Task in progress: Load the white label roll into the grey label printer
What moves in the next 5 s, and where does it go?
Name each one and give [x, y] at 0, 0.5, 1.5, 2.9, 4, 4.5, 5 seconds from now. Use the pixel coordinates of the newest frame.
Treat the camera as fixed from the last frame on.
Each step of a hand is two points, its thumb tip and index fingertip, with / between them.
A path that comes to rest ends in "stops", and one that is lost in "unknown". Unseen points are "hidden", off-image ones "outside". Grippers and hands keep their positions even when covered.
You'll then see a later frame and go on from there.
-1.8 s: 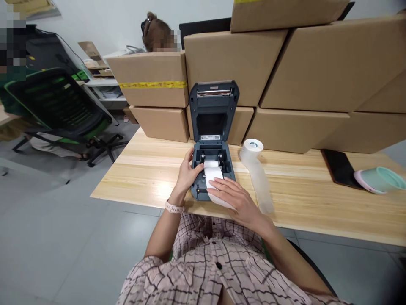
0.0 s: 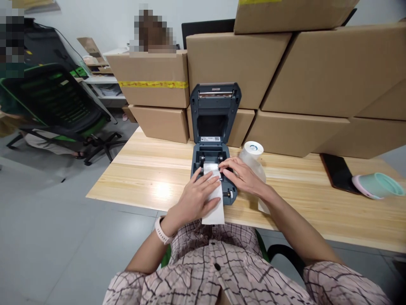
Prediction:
grey label printer with hinged lid: [214, 146] [213, 147] [212, 170] [213, 151] [213, 147] stops
small narrow white paper roll: [211, 168] [211, 168] [211, 168] [211, 168] [219, 162] [239, 159] [236, 160]
left hand: [218, 199]/[224, 186] [223, 226]/[228, 212] [203, 181]/[188, 160] [207, 163]/[199, 145] [196, 170]/[193, 146] [196, 170]/[198, 149] [196, 170]/[198, 150]
right hand: [225, 170]/[220, 169] [254, 77]/[231, 82] [231, 188]/[219, 180] [233, 97]/[245, 68] [224, 171]/[207, 159] [237, 164]/[233, 158] [261, 158]/[255, 139]

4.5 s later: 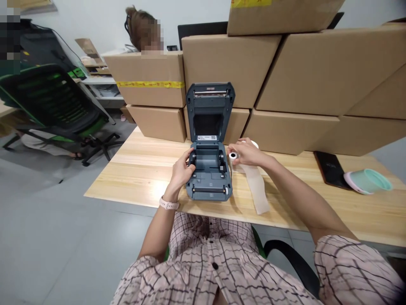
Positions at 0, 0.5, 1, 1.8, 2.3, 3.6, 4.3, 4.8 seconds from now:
grey label printer with hinged lid: [209, 146] [209, 146] [209, 146] [209, 146] [209, 146] [209, 166] stops
large white label roll: [253, 147] [253, 147] [236, 149] [206, 157] [207, 160] hidden hidden hidden
left hand: [193, 168]/[194, 148] [193, 168]/[194, 148] [193, 167]/[194, 149] [192, 167]/[194, 148] [209, 178]/[212, 163] [198, 177]/[183, 159] [209, 215]/[204, 228] [197, 194]/[185, 174]
right hand: [232, 162]/[229, 156] [255, 155]/[250, 137] [239, 162]/[226, 146] [205, 182]/[196, 173] [212, 204]/[203, 196] [226, 188]/[214, 175] [216, 190]/[207, 173] [221, 195]/[227, 167]

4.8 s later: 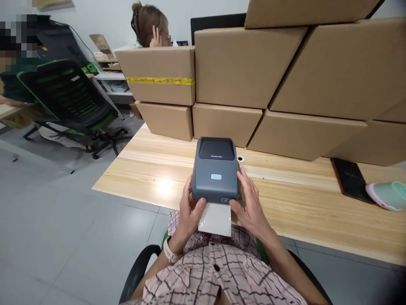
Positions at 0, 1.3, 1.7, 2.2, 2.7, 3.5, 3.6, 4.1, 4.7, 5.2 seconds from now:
grey label printer with hinged lid: [216, 169] [217, 145] stops
small narrow white paper roll: [240, 160] [240, 160] [240, 160] [240, 160] [240, 159] [216, 164] [216, 162] [228, 162] [215, 171] [212, 168]
large white label roll: hidden [214, 159] [216, 156] [276, 166] [272, 167] stops
left hand: [203, 195]/[191, 174] [202, 167]/[199, 143] [201, 167]/[196, 144] [202, 166]/[202, 143] stops
right hand: [227, 198]/[235, 170] [208, 157]/[199, 134] [219, 168]/[204, 133] [268, 169]/[274, 146] [244, 163]/[235, 154] [212, 173]/[211, 168] [213, 166]/[208, 160] [226, 170]/[215, 162] [210, 178]/[205, 170] [209, 170]/[204, 164]

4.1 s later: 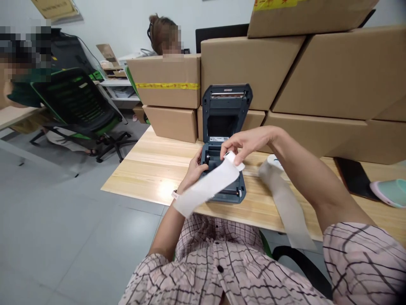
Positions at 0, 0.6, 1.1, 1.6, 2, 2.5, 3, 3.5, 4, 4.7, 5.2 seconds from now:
grey label printer with hinged lid: [224, 147] [224, 147] [224, 147] [224, 147] [224, 147] [224, 147] [224, 147] [222, 163] [221, 169] [222, 169] [227, 161]
small narrow white paper roll: [234, 162] [221, 171] [217, 169] stops
left hand: [210, 166]/[209, 147] [210, 167]/[207, 146] [208, 167]/[206, 146] [209, 167]/[208, 146] [210, 167]/[207, 146] [211, 165]/[204, 145] [235, 226]/[238, 194] [201, 206]/[206, 204] [215, 175]/[201, 156] [217, 204]/[215, 220] [208, 161]/[203, 148]
right hand: [233, 169]/[221, 163] [217, 178]/[211, 171] [215, 171]/[210, 165] [226, 181]/[210, 178] [232, 197]/[214, 187] [230, 208]/[211, 194] [269, 84]/[268, 67] [248, 172]/[231, 160] [237, 195]/[227, 182] [228, 193]/[222, 177] [250, 150]/[251, 106]

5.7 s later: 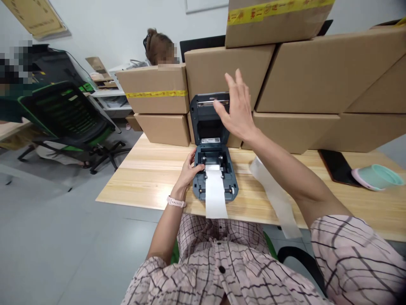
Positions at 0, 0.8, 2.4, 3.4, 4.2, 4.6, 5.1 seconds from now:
grey label printer with hinged lid: [213, 149] [213, 148] [213, 148] [213, 148] [213, 148] [215, 156] [214, 168]
small narrow white paper roll: [213, 169] [213, 169] hidden [247, 157] stops
large white label roll: [266, 162] [266, 162] [225, 157] [212, 162] stops
left hand: [205, 165]/[198, 148] [200, 166]/[189, 147] [201, 165]/[196, 148] [199, 165]/[194, 148] [225, 200]/[225, 183] [192, 192]/[198, 185] [200, 181]/[188, 166]
right hand: [218, 101]/[221, 76] [215, 172]/[202, 166] [229, 172]/[221, 157] [213, 198]/[203, 186] [244, 112]/[243, 97] [247, 124]/[227, 117] [236, 195]/[224, 179]

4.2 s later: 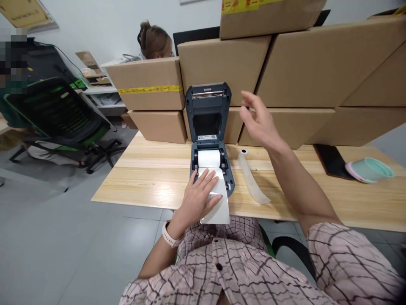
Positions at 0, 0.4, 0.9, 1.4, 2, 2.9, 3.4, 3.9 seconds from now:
grey label printer with hinged lid: [210, 145] [211, 152] [211, 165] [211, 164] [210, 164] [211, 165] [210, 150] [210, 144]
left hand: [221, 196]/[222, 179] [188, 189]/[194, 181] [196, 178]/[184, 163] [198, 186]/[188, 171] [212, 210]/[212, 215] [188, 194]/[188, 175] [195, 155]/[190, 137] [197, 166]/[192, 141]
right hand: [239, 106]/[239, 91] [242, 118]/[222, 111] [232, 190]/[220, 175] [228, 186]/[215, 181] [225, 186]/[214, 173] [236, 190]/[231, 167] [222, 115]/[234, 84] [205, 156]/[194, 136]

